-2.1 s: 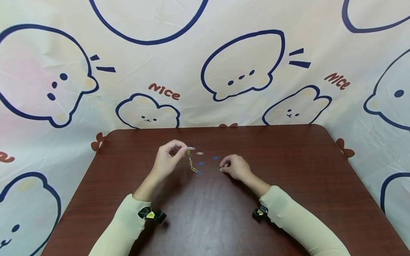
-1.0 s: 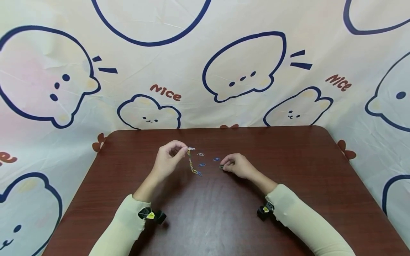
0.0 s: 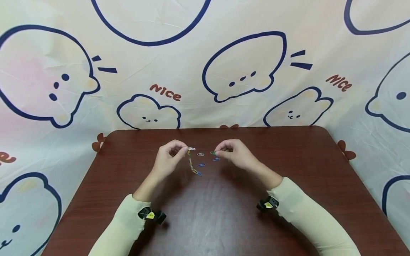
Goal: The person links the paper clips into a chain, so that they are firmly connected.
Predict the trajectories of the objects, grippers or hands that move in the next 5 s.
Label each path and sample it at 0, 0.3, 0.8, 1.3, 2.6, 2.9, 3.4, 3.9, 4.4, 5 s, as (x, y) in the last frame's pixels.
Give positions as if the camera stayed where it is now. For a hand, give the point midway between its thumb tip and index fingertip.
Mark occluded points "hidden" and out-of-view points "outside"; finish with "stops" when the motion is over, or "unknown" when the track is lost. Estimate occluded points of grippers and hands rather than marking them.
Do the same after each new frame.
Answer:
green paper clip: (213, 153) (206, 150) (197, 147) (194, 148) (199, 148) (198, 148) (197, 148) (195, 149) (193, 150) (181, 151)
left hand: (183, 149) (184, 149) (184, 149) (185, 149) (186, 152) (189, 155) (189, 151) (189, 150) (184, 150) (172, 152)
right hand: (212, 154) (205, 151) (196, 147) (192, 148) (197, 146) (196, 147) (196, 147) (193, 148) (197, 147) (212, 147)

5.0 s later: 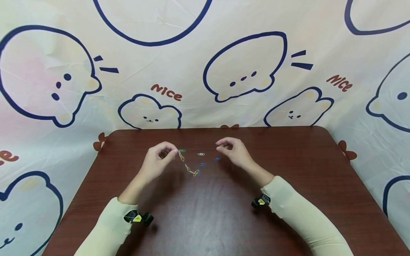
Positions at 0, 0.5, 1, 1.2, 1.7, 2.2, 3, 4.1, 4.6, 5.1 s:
blue paper clip: (217, 159) (217, 159) (217, 159) (217, 159) (216, 160) (216, 158) (201, 150) (180, 149) stops
right hand: (213, 147) (217, 153) (216, 158) (215, 158) (213, 160) (214, 158) (199, 151) (178, 149) stops

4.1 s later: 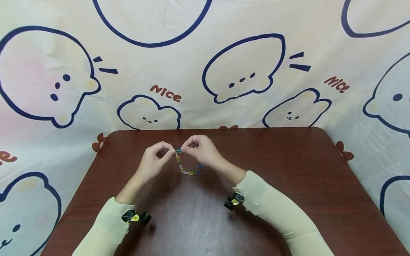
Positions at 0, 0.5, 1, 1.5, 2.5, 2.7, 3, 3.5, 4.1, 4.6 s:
multicolored paper clip chain: (181, 168) (181, 168) (181, 169) (190, 169) (182, 171) stops
green paper clip: (178, 151) (178, 151) (178, 152) (186, 153) (177, 154) (174, 153) stops
blue paper clip: (179, 149) (183, 150) (181, 149) (184, 150) (179, 150) (175, 149) stops
left hand: (170, 151) (169, 151) (171, 155) (173, 152) (170, 150) (166, 150) (162, 150) (162, 150) (164, 150) (165, 150)
right hand: (178, 150) (182, 150) (180, 149) (182, 149) (186, 148) (190, 149) (197, 154) (204, 160) (199, 164) (197, 165)

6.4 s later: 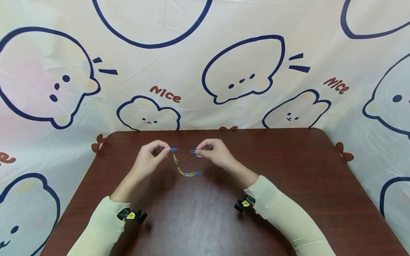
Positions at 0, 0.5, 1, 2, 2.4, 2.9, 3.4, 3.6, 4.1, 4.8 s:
multicolored paper clip chain: (179, 171) (180, 172) (181, 171) (182, 171) (182, 172) (186, 171) (189, 172) (188, 171) (188, 171) (185, 171)
blue paper clip: (175, 149) (176, 149) (177, 149) (175, 149) (176, 148) (178, 151) (184, 152) (182, 152) (178, 152) (171, 151)
blue paper clip: (193, 151) (184, 149) (179, 148) (181, 148) (181, 147) (181, 147) (182, 147) (180, 147) (178, 148) (173, 148)
right hand: (192, 152) (183, 149) (177, 148) (179, 148) (180, 148) (180, 147) (181, 147) (179, 148) (176, 149) (193, 146)

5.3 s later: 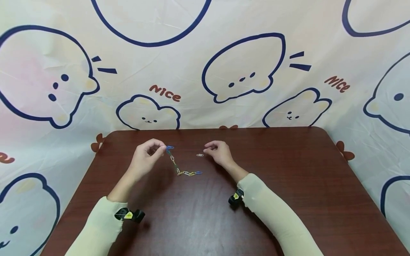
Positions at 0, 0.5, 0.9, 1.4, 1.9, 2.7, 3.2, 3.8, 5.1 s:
white paper clip: (200, 155) (200, 155) (199, 155) (199, 156) (199, 155) (194, 149) (183, 147) (174, 146) (181, 146)
right hand: (200, 149) (199, 153) (195, 154) (195, 156) (196, 155) (193, 149) (181, 148) (172, 146) (179, 146)

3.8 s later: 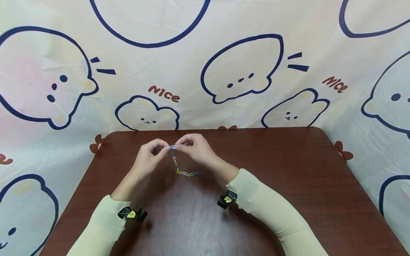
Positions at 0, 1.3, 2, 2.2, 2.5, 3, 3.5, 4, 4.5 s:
green paper clip: (173, 154) (175, 156) (181, 161) (182, 161) (180, 160) (178, 160) (167, 159) stops
blue paper clip: (172, 151) (173, 152) (180, 156) (180, 156) (179, 156) (176, 156) (165, 154) stops
blue paper clip: (172, 148) (173, 148) (179, 151) (179, 151) (178, 152) (175, 151) (163, 151) stops
white paper clip: (173, 146) (180, 146) (179, 147) (179, 148) (178, 147) (176, 148) (164, 147) stops
left hand: (165, 148) (165, 149) (167, 149) (170, 149) (171, 149) (168, 148) (156, 149) stops
right hand: (172, 147) (178, 146) (178, 147) (177, 147) (176, 147) (176, 148) (192, 157) (195, 169) (192, 174)

